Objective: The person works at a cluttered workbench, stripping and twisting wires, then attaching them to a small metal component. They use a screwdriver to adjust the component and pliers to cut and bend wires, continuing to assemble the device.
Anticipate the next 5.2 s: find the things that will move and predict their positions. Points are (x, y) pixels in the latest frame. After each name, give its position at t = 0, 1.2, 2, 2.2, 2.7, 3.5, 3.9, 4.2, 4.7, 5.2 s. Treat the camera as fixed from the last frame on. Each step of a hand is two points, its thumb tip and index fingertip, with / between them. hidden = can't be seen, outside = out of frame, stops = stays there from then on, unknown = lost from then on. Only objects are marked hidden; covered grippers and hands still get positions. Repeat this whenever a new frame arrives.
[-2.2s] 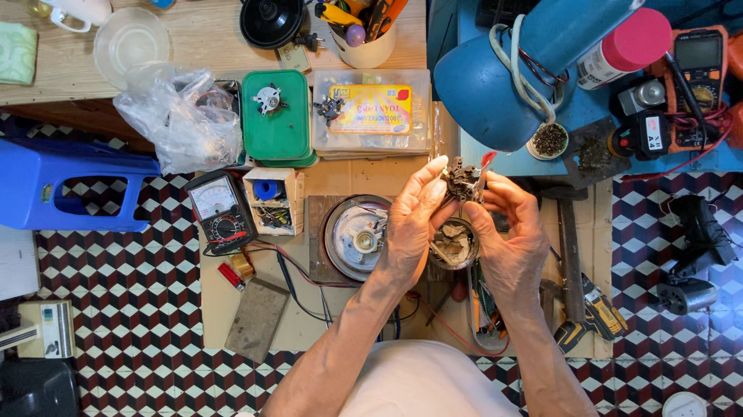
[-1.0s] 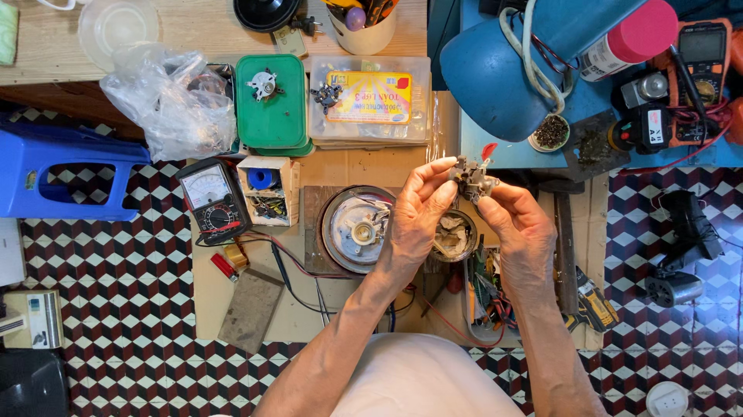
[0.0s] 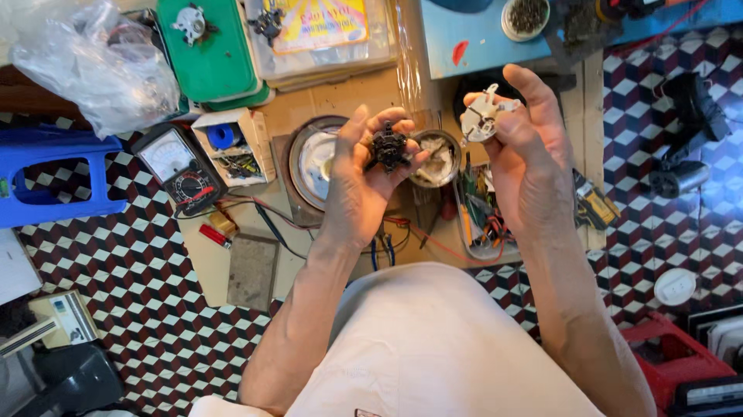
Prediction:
black plastic kettle switch part: (389, 148) (412, 234) (447, 256) (446, 257) (445, 259) (450, 257) (446, 256) (449, 251) (434, 250) (440, 260)
silver metal thermostat plate: (483, 117) (439, 194) (464, 202) (460, 207) (460, 203) (467, 202) (461, 201) (462, 195) (459, 207) (468, 222)
red and black handled pliers: (493, 222) (530, 228) (531, 279) (526, 278) (515, 273) (520, 271) (511, 269) (501, 265) (506, 266) (509, 265)
left hand: (370, 125)/(399, 114) (413, 210)/(417, 201) (444, 225)/(447, 211) (442, 232)/(443, 216) (440, 228)/(443, 213) (443, 225)/(447, 213) (436, 222)/(444, 205) (440, 215)/(444, 193) (435, 214)/(443, 189) (439, 227)/(452, 201)
right hand: (503, 129)/(509, 82) (528, 216)/(531, 201) (523, 265)/(493, 256) (516, 265)/(484, 255) (509, 259)/(481, 255) (506, 256)/(490, 269) (501, 258)/(485, 272) (496, 251)/(467, 262) (500, 259)/(469, 256) (502, 254)/(487, 272)

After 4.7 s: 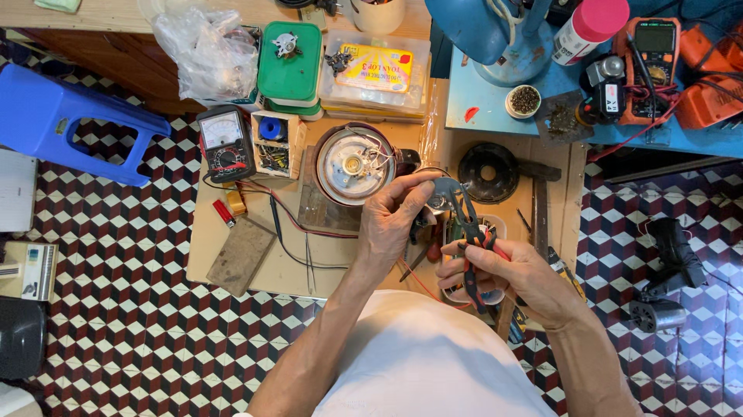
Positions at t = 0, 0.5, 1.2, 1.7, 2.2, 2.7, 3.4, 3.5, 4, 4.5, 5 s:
black plastic kettle switch part: (419, 225) (422, 232) (427, 246) (431, 246) hidden hidden hidden (409, 224) (413, 233) stops
silver metal thermostat plate: (446, 191) (450, 204) (452, 201) (458, 196) (444, 171) (439, 181) (432, 189) (441, 186) (434, 188) stops
red and black handled pliers: (472, 239) (475, 240) (476, 237) (477, 232) (467, 219) (461, 210) (458, 217) (462, 218) (457, 221) stops
left hand: (428, 189)/(437, 177) (428, 198)/(442, 188) (438, 213)/(452, 201) (440, 208)/(450, 195) (428, 177)/(432, 164) (428, 173)/(440, 164) (426, 180)/(434, 167) (428, 192)/(435, 179) (426, 196)/(440, 205) stops
right hand: (469, 244)/(445, 251) (472, 245)/(457, 267) (467, 243)/(460, 268) (472, 238)/(459, 260) (464, 227)/(446, 232) (466, 222)/(449, 234) (463, 228)/(456, 250) (464, 226)/(454, 248) (459, 229)/(440, 248) (455, 232)/(448, 256) (458, 230)/(451, 258)

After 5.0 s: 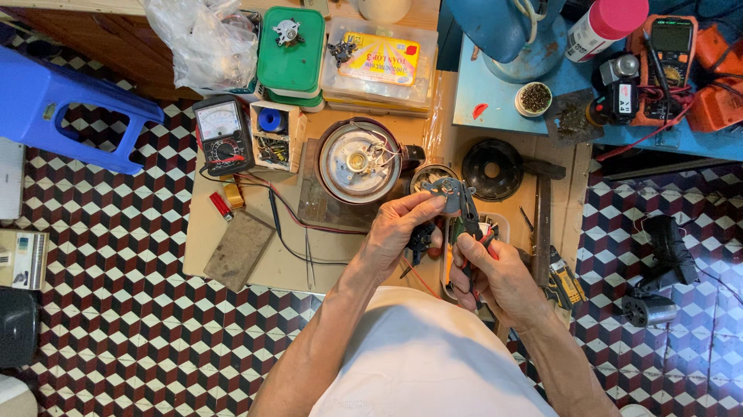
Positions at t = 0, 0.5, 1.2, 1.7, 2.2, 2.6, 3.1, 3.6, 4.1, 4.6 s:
black plastic kettle switch part: (420, 237) (415, 238) (433, 248) (434, 245) (432, 221) (427, 216) (425, 216) stops
silver metal thermostat plate: (446, 193) (439, 192) (465, 204) (467, 201) (510, 191) (479, 205) (478, 207) (468, 207) (477, 204) (474, 204)
red and black handled pliers: (470, 231) (468, 239) (469, 265) stops
left hand: (436, 200)/(449, 210) (432, 199)/(445, 205) (443, 207)/(457, 217) (428, 200)/(458, 206) (408, 192)/(433, 182) (407, 196)/(425, 177) (409, 198)/(423, 180) (404, 198)/(427, 186) (403, 192)/(428, 186) (408, 193)/(429, 195)
right hand: (468, 233)/(460, 261) (474, 249)/(449, 252) (474, 219)/(463, 175) (495, 200)/(466, 180) (535, 185)/(501, 177) (502, 191)/(471, 194) (499, 196)/(471, 200) (490, 196)/(460, 201) (504, 190)/(466, 193) (502, 191)/(465, 191)

